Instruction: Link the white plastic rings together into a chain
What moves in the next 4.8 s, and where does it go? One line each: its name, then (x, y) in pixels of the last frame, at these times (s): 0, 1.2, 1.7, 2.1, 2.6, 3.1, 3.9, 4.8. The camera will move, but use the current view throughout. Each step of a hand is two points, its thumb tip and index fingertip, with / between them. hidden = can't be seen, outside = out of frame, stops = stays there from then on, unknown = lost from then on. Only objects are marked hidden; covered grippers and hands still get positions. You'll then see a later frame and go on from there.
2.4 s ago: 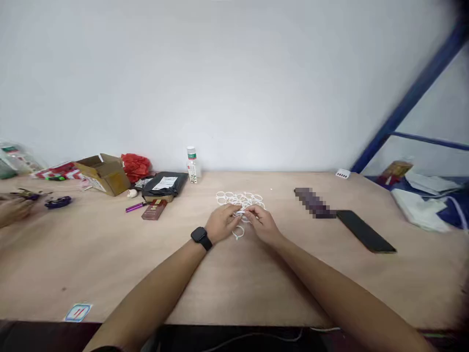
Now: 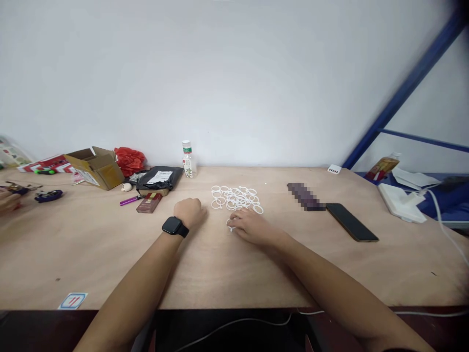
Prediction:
white plastic ring: (233, 226) (235, 219) (212, 230) (207, 231) stops
left hand: (204, 207)/(197, 211) (237, 222)/(233, 227) (228, 220)/(209, 222) (224, 219)/(211, 216) (223, 229)/(210, 222) (232, 217)/(230, 214) (232, 219)/(235, 217) (234, 222)/(233, 219)
right hand: (236, 229)/(228, 229) (241, 220)/(240, 227) (249, 209)/(241, 206) (245, 213)/(241, 212) (243, 211)/(239, 212) (237, 214)/(232, 212) (239, 219)/(234, 219) (238, 220)/(237, 224)

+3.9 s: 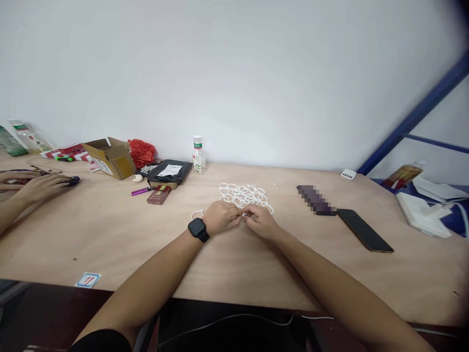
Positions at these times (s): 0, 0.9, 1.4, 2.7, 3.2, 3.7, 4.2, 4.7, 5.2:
white plastic ring: (213, 227) (213, 227) (213, 227) hidden hidden (227, 224) (227, 224) (222, 227) (208, 215)
white plastic ring: (243, 214) (243, 216) (227, 223) (246, 211) (248, 213) hidden hidden hidden hidden
white plastic ring: hidden hidden hidden hidden hidden (254, 205) (261, 213) (259, 212) (246, 211)
left hand: (240, 217)/(242, 215) (240, 220)/(239, 217) (226, 205)/(229, 204) (243, 209)/(241, 213) (248, 217)/(244, 220) (234, 212)/(226, 213) (236, 219)/(230, 209) (226, 220)/(226, 220) (251, 219)/(249, 203)
right hand: (246, 217)/(241, 217) (245, 218)/(243, 222) (236, 231)/(226, 226) (247, 213)/(242, 214) (251, 213)/(245, 217) (254, 207)/(248, 204) (262, 210)/(255, 208) (261, 210)/(256, 211) (247, 206)/(247, 207)

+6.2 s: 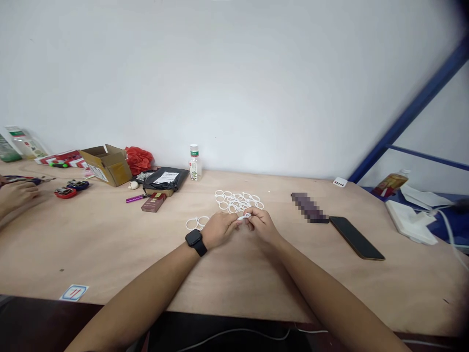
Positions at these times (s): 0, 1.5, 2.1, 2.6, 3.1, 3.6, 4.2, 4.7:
white plastic ring: (244, 217) (220, 249) stops
white plastic ring: hidden hidden hidden hidden (259, 206) (243, 215) (241, 222) (239, 222)
left hand: (242, 221)/(237, 228) (242, 223)/(232, 228) (243, 224)/(233, 227) (244, 227)/(237, 229) (242, 231)/(230, 230) (242, 226)/(244, 210) (241, 224)/(236, 221) (240, 224)/(234, 223)
right hand: (249, 218)/(245, 220) (241, 222)/(239, 220) (241, 223)/(238, 223) (246, 224)/(239, 225) (265, 212)/(257, 207) (245, 217)/(243, 217) (244, 222)/(240, 226) (243, 225)/(237, 224)

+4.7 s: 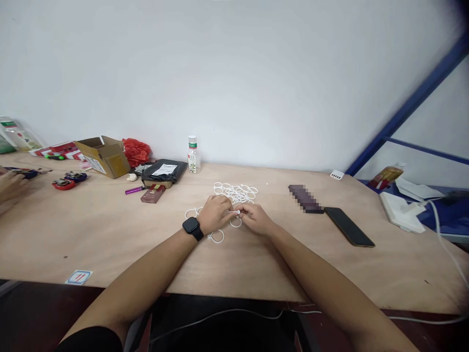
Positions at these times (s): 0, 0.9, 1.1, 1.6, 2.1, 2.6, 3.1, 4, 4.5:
white plastic ring: (237, 212) (238, 213) (238, 213) (231, 231) stops
white plastic ring: hidden hidden hidden (245, 202) (236, 202) (236, 206) stops
left hand: (238, 213)/(232, 213) (240, 215)/(233, 215) (239, 215)/(234, 215) (238, 220)/(232, 219) (234, 213)/(235, 198) (237, 214)/(237, 201) (232, 210)/(232, 211) (232, 208)/(235, 206) (234, 210)/(237, 208)
right hand: (241, 214)/(235, 214) (241, 213)/(233, 215) (244, 212)/(233, 212) (252, 207)/(242, 201) (242, 209)/(236, 200) (238, 212)/(234, 211) (239, 208)/(234, 210) (237, 210)/(231, 204) (239, 206)/(236, 210)

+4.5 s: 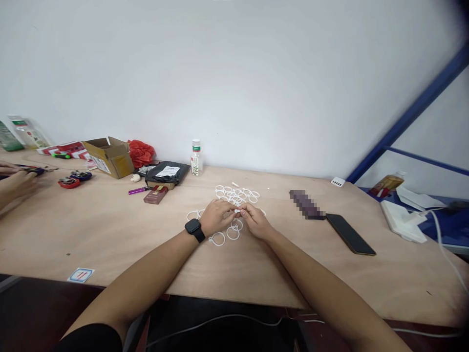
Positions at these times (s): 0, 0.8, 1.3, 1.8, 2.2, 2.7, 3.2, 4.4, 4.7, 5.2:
white plastic ring: (261, 213) (261, 213) (259, 212) (255, 215) (242, 214) (240, 214) (240, 216) (230, 240) stops
white plastic ring: hidden hidden hidden hidden hidden hidden hidden (251, 207) (242, 210) (240, 215)
right hand: (240, 209)/(238, 213) (236, 216)/(234, 219) (261, 209)/(254, 208) (262, 218)/(252, 214) (249, 218)/(243, 217) (242, 216)/(239, 212) (241, 217)/(236, 217) (253, 210)/(248, 204) (246, 213)/(240, 211) (243, 216)/(236, 219)

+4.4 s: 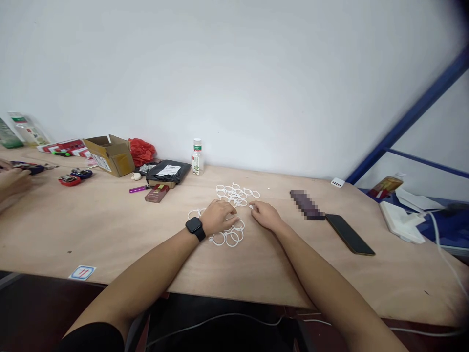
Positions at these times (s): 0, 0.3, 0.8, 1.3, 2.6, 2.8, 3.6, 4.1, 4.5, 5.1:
white plastic ring: (252, 206) (243, 210) (241, 214) (241, 216) hidden hidden hidden hidden hidden hidden
white plastic ring: hidden hidden hidden hidden (241, 213) (241, 213) (240, 216) (239, 225) stops
left hand: (239, 218)/(235, 215) (239, 215)/(241, 201) (241, 218)/(234, 218) (240, 218)/(235, 218) (241, 215)/(234, 217) (240, 215)/(233, 217) (242, 216)/(234, 217) (241, 217)/(232, 214) (238, 212)/(233, 212) (235, 208)/(241, 203)
right hand: (254, 210)/(249, 204) (246, 212)/(240, 210) (244, 216)/(237, 218) (247, 217)/(239, 219) (242, 213)/(240, 214) (242, 212)/(241, 214) (242, 215)/(243, 218) (247, 207)/(243, 197) (247, 210)/(241, 203) (245, 208)/(243, 205)

